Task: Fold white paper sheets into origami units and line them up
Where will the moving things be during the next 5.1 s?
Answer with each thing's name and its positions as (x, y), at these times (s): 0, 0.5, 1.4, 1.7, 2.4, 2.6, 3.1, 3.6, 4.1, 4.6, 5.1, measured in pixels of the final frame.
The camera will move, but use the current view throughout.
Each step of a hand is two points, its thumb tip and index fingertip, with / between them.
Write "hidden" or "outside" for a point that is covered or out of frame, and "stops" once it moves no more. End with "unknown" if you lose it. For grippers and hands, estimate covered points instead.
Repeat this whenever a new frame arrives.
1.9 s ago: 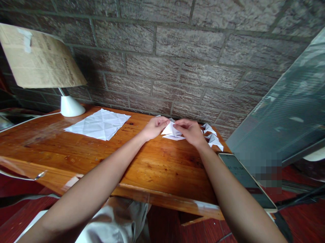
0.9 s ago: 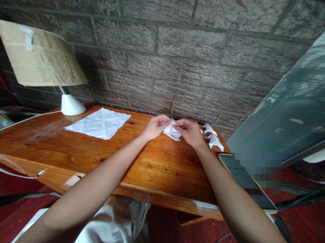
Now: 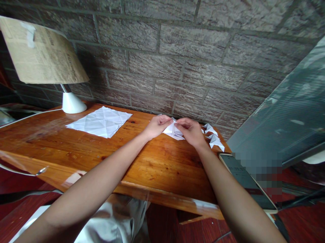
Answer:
white folded origami paper: (174, 130) (174, 132) (174, 135) (174, 136) (174, 135) (172, 131) (172, 129) (175, 126) (173, 123) (172, 130) (173, 131)
left hand: (175, 121)/(173, 123) (176, 124)/(173, 125) (177, 127)/(174, 127) (176, 127)/(175, 127) (176, 128)/(174, 123) (174, 123)/(171, 119) (176, 126)/(175, 122) (178, 129)/(177, 127) (175, 119)/(175, 122) (175, 124)/(173, 121) (176, 123)/(173, 123)
right hand: (175, 124)/(175, 124) (176, 124)/(174, 124) (177, 125)/(175, 126) (176, 126)/(175, 127) (176, 124)/(174, 124) (174, 131)/(173, 126) (175, 127)/(175, 123) (176, 123)/(178, 120) (177, 123)/(177, 121) (173, 126)/(174, 124) (175, 122)/(174, 121)

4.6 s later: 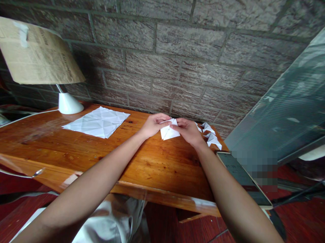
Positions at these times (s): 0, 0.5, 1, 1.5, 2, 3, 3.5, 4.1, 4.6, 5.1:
white folded origami paper: (170, 130) (170, 130) (171, 131) (171, 132) (171, 132) (173, 130) (171, 123) (169, 121) (168, 123) (166, 124)
left hand: (173, 123)/(171, 121) (173, 122)/(170, 122) (173, 122)/(173, 121) (173, 123)/(171, 122) (173, 121)/(171, 122) (177, 124)/(176, 118) (174, 119)/(171, 122) (171, 118)/(169, 120) (173, 123)/(172, 122) (165, 113)/(165, 123)
right hand: (170, 126)/(171, 123) (172, 121)/(172, 120) (173, 120)/(173, 120) (173, 121)/(171, 122) (171, 123)/(171, 122) (176, 118)/(176, 118) (174, 117)/(174, 117) (170, 122)/(171, 124) (167, 130)/(168, 130) (168, 127)/(170, 128)

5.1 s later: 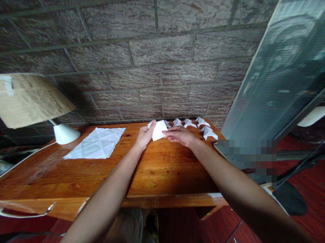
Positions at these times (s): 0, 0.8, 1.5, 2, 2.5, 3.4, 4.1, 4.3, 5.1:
white folded origami paper: (159, 130) (160, 139) (154, 141) (155, 140) (158, 135) (159, 129) (162, 133) (163, 132) (161, 124)
left hand: (156, 121)/(159, 129) (161, 128)/(159, 130) (159, 123)/(155, 135) (159, 123)/(154, 132) (162, 131)/(161, 131) (162, 129)/(160, 128) (165, 134)/(165, 130) (166, 133)/(165, 128) (161, 127)/(158, 124)
right hand: (162, 133)/(164, 133) (163, 139)/(166, 142) (156, 137)/(161, 146) (158, 133)/(162, 142) (162, 132)/(167, 139) (164, 126)/(168, 135) (166, 124)/(167, 130) (166, 122)/(168, 128) (168, 122)/(169, 126)

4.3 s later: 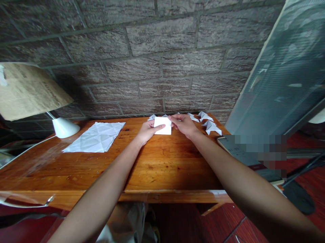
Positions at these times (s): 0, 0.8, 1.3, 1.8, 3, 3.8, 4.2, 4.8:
white folded origami paper: (162, 126) (161, 117) (157, 119) (157, 120) (160, 116) (156, 121) (156, 121) (163, 118)
left hand: (166, 126)/(165, 122) (161, 120)/(158, 118) (160, 120)/(159, 115) (157, 115)/(159, 125) (158, 117)/(158, 125) (152, 113)/(155, 119) (148, 112)/(153, 122) (159, 120)/(157, 117)
right hand: (166, 115)/(169, 122) (168, 115)/(169, 120) (162, 124)/(165, 128) (160, 125)/(163, 131) (165, 119)/(167, 127) (161, 123)/(165, 130) (163, 122)/(166, 129) (171, 116)/(170, 117)

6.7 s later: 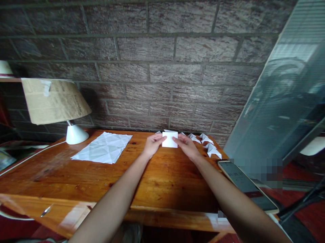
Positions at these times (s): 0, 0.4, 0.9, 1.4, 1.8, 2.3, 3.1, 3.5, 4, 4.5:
white folded origami paper: (170, 139) (171, 142) (171, 145) (172, 146) (172, 142) (169, 134) (166, 133) (166, 134) (169, 133) (170, 132)

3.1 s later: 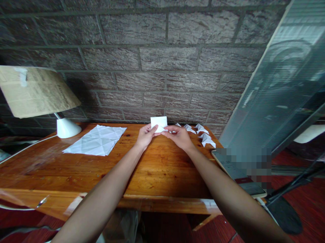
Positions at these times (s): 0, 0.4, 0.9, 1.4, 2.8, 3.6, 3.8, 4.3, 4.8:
white folded origami paper: (159, 124) (160, 125) (163, 124) (163, 122) (161, 126) (154, 128) (154, 128) (160, 131) (161, 134)
left hand: (160, 125)/(160, 124) (160, 125)/(161, 124) (165, 132)/(165, 128) (163, 129)/(162, 128) (162, 126)/(160, 129) (154, 122)/(154, 124) (156, 123)/(155, 124) (162, 130)/(159, 123) (165, 134)/(164, 130)
right hand: (163, 132)/(163, 129) (164, 130)/(165, 129) (166, 129)/(170, 125) (165, 131)/(167, 128) (161, 136)/(162, 135) (158, 135)/(158, 139) (160, 134)/(161, 139) (167, 127)/(168, 131) (167, 128)/(169, 133)

